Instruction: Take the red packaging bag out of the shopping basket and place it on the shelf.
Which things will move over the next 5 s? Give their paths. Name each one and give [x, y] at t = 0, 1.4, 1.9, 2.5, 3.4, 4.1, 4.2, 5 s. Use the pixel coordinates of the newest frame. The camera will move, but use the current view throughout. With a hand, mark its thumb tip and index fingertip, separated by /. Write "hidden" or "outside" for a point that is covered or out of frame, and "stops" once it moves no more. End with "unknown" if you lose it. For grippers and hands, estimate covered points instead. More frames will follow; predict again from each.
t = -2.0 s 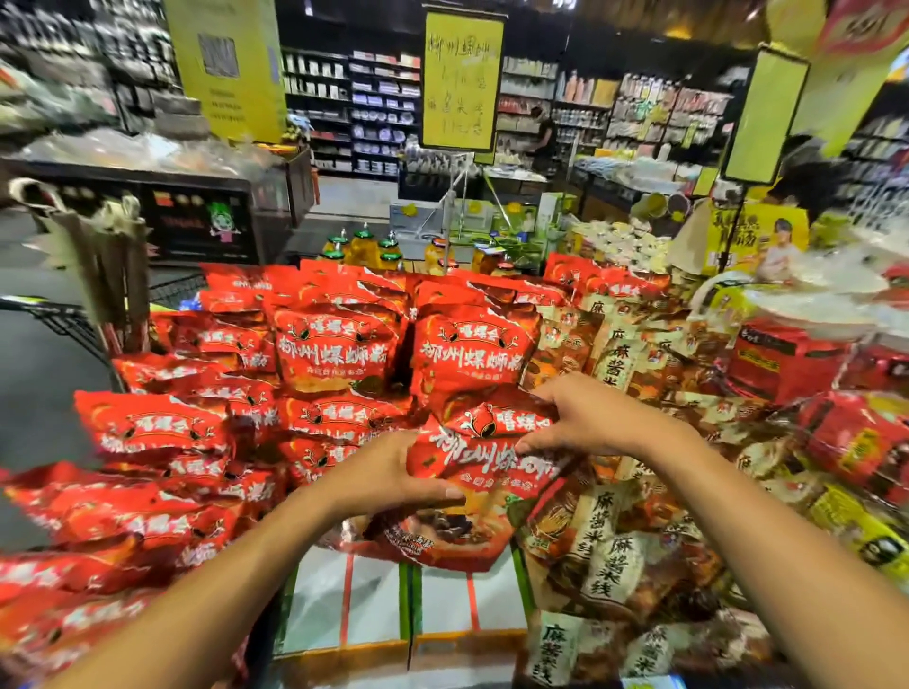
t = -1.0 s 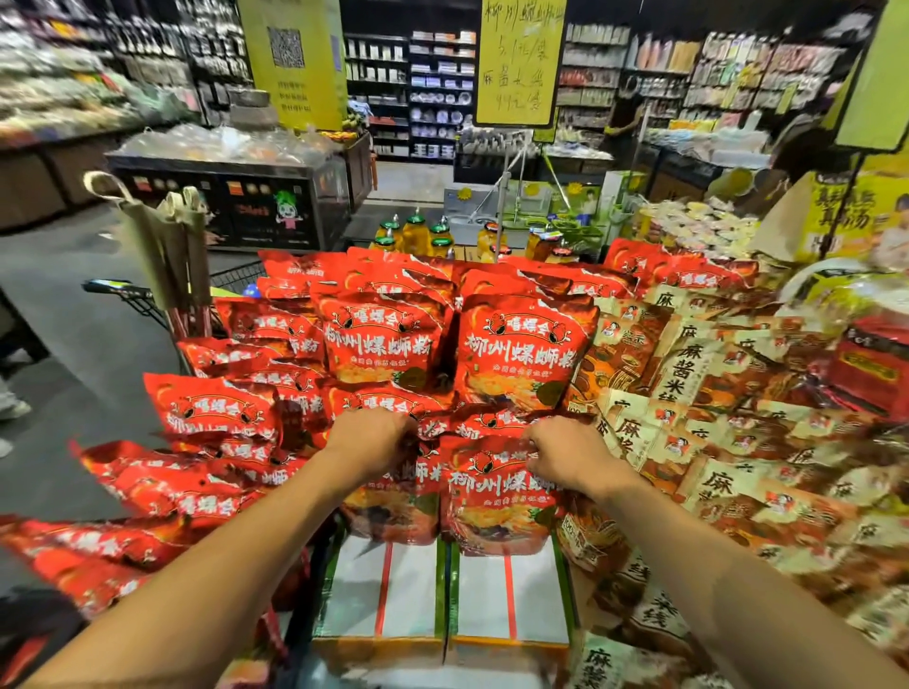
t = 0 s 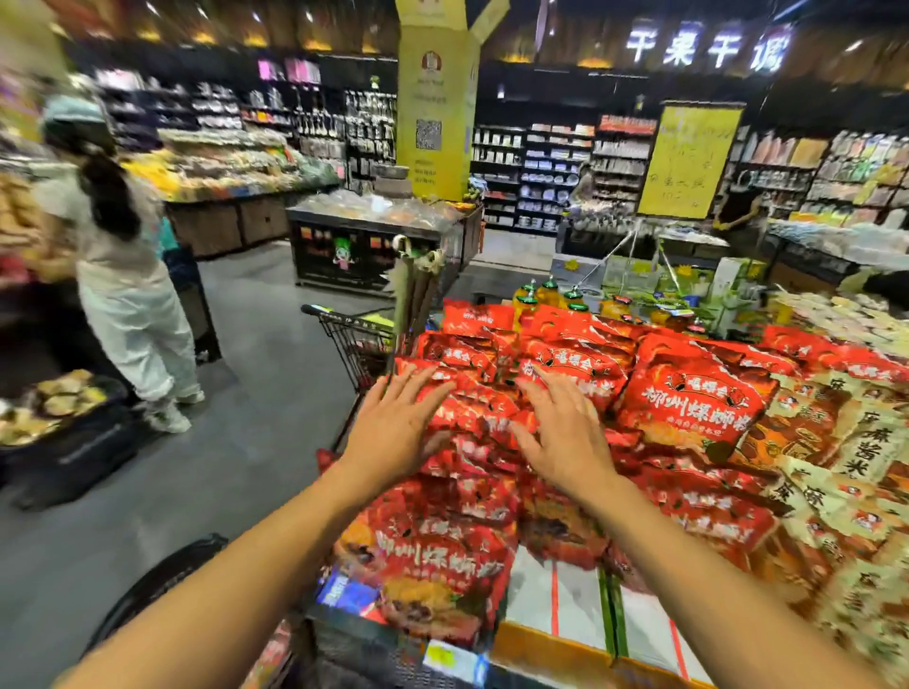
red noodle bag: hidden [182, 633] [182, 633] [190, 633] [189, 642] [179, 633] [176, 621] [161, 423]
red noodle bag: hidden [235, 667] [235, 667] [233, 658] outside [239, 670] [237, 661] [256, 457]
left hand: [450, 435]/[448, 384] [96, 512]/[99, 480] [141, 545]/[154, 524] [179, 627]/[171, 617] [187, 635]/[190, 633] [167, 632]/[178, 632] [161, 620]/[169, 621] [136, 437]/[145, 439]
right hand: [514, 426]/[521, 382] [176, 498]/[190, 474] [206, 565]/[226, 547] [231, 640]/[254, 623] [245, 668]/[272, 684] [225, 653]/[237, 649] [223, 644]/[235, 641] [229, 458]/[240, 451]

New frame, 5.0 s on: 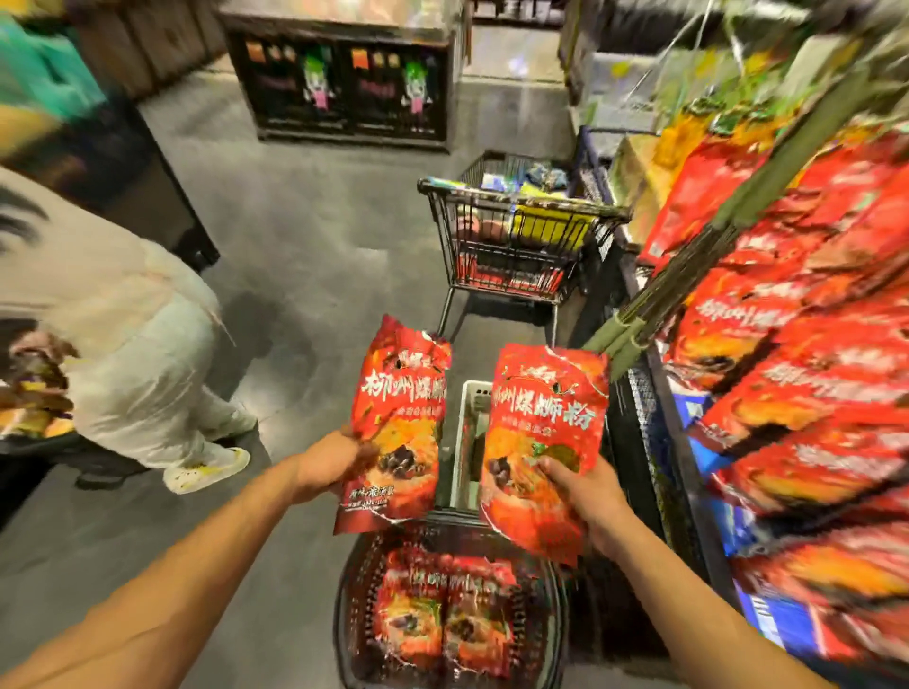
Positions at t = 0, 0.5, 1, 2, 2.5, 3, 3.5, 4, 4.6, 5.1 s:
red noodle bag: [396, 426] [562, 318] outside outside outside outside outside outside outside outside
red noodle bag: [541, 443] [908, 395] hidden hidden outside outside outside outside outside outside
left hand: [376, 457]/[381, 454] [534, 388]/[526, 343] outside outside outside outside outside outside outside outside
right hand: [541, 465]/[549, 451] [900, 448]/outside unknown

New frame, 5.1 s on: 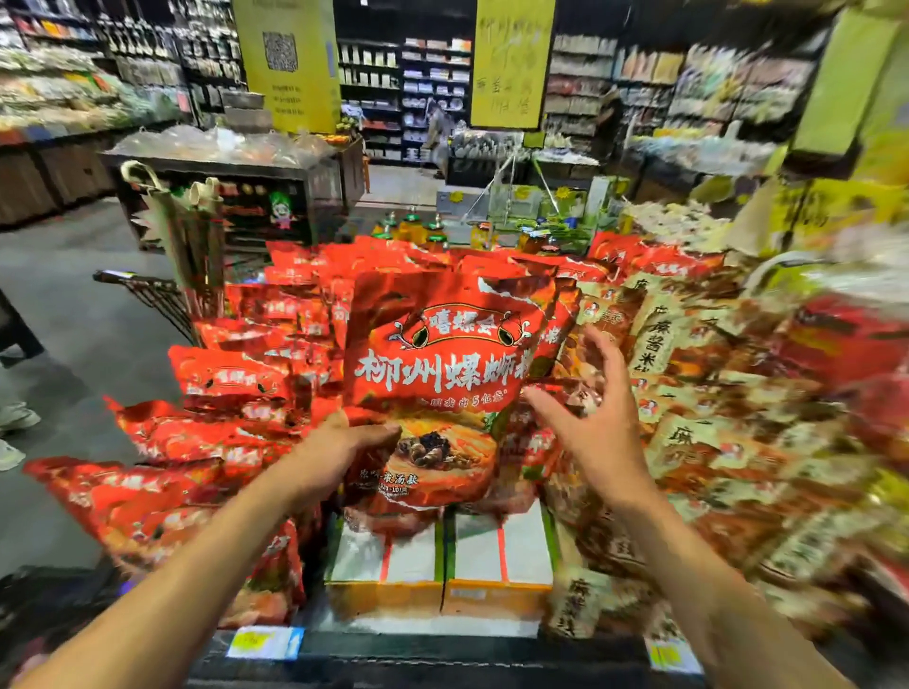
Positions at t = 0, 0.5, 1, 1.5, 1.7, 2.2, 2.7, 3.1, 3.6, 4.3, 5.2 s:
red noodle bag: [438, 391] [510, 450] [510, 471] [501, 468] [499, 468] [502, 470] [488, 505] hidden hidden hidden hidden
left hand: [396, 428]/[396, 432] [471, 469]/[471, 468] [465, 528]/[465, 534] [502, 542]/[515, 509] [505, 546]/[519, 512] [482, 515]/[490, 505] [368, 448]/[369, 388] [14, 547]/outside outside outside outside
right hand: [528, 392]/[584, 330] [553, 401]/[568, 394] [527, 435]/[534, 432] [527, 424]/[539, 431] [526, 429]/[543, 434] [516, 431]/[519, 410] [424, 426]/[435, 378] [140, 494]/[149, 422] outside outside [20, 656]/[56, 630]

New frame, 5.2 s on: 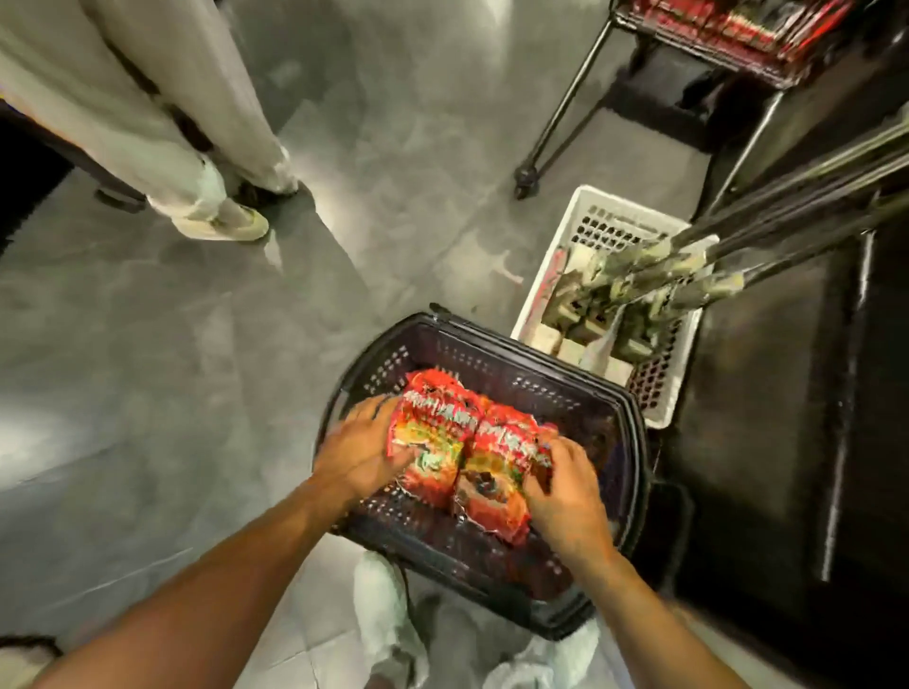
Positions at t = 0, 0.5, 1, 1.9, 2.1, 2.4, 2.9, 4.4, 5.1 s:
red noodle bag: [432, 438] [433, 437] [449, 457] [448, 452] [445, 448] [436, 424] [387, 272] hidden hidden
red noodle bag: [500, 472] [500, 472] [504, 468] [502, 476] [505, 474] [521, 468] [697, 357] hidden hidden
left hand: [422, 449]/[396, 397] [423, 451]/[392, 417] [460, 471]/[453, 461] [447, 462]/[450, 441] [437, 460]/[446, 453] [430, 435]/[447, 432] [339, 306]/[364, 311] unknown
right hand: [525, 478]/[541, 445] [522, 484]/[545, 453] [522, 495]/[537, 484] [501, 474]/[508, 477] [505, 475]/[511, 477] [528, 474]/[533, 477] [671, 389]/[689, 380] unknown

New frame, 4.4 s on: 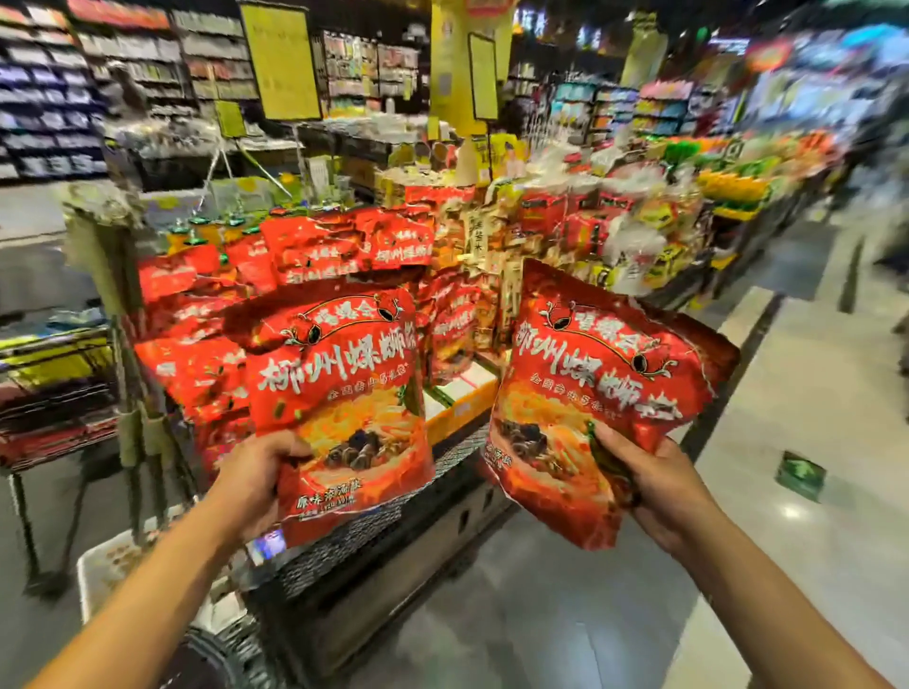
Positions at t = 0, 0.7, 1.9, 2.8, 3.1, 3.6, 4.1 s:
red noodle bag: [341, 402] [492, 317] [398, 267] [373, 292] [369, 291] [411, 262] [489, 293]
red noodle bag: [594, 401] [677, 340] [500, 277] [458, 328] [455, 326] [480, 308] [480, 308]
left hand: [314, 457]/[318, 443] [468, 356]/[466, 350] [384, 321]/[385, 316] [372, 350]/[368, 344] [369, 348]/[362, 341] [398, 323]/[405, 315] [466, 332]/[477, 324]
right hand: [592, 426]/[596, 405] [674, 372]/[681, 363] [488, 313]/[478, 309] [447, 371]/[440, 369] [438, 373]/[431, 368] [463, 352]/[451, 340] [511, 270]/[504, 241]

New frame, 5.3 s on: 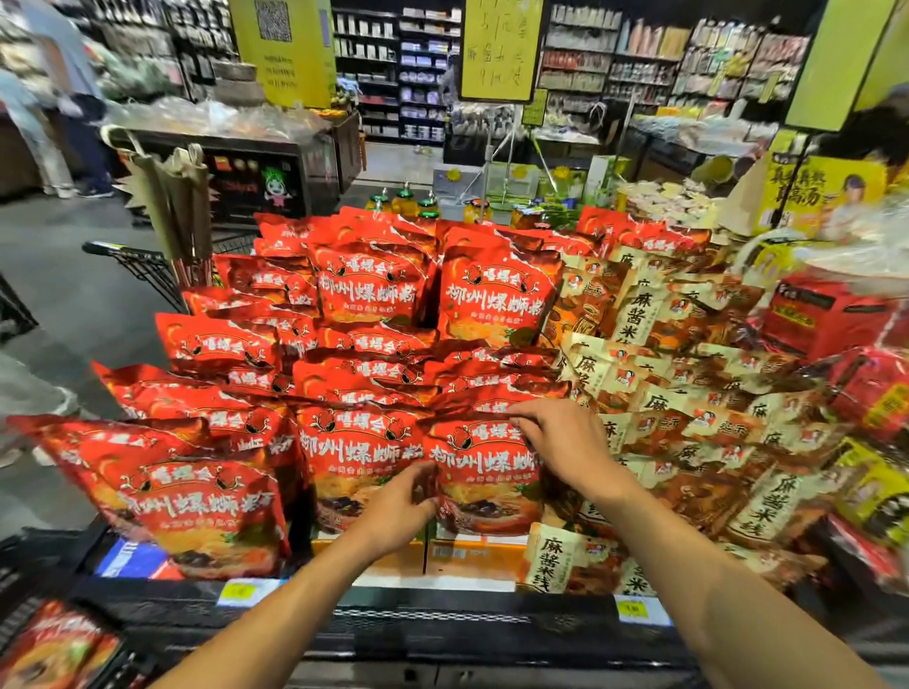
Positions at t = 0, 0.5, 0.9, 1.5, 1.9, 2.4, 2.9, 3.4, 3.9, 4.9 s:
red noodle bag: [486, 473] [479, 485] [458, 509] hidden hidden hidden hidden hidden hidden hidden
red noodle bag: [94, 665] [94, 665] [94, 665] [94, 665] [94, 665] [94, 665] [94, 665] [94, 665] [106, 645] [110, 651]
left hand: [435, 501]/[435, 462] [412, 495]/[415, 454] [309, 453]/[319, 399] outside outside outside outside outside [21, 656]/[12, 654] [60, 640]/[63, 642]
right hand: [511, 415]/[505, 407] [505, 429]/[498, 408] [400, 418]/[413, 378] outside outside outside outside [11, 605]/[58, 596] [122, 640]/[136, 647] [104, 657]/[115, 660]

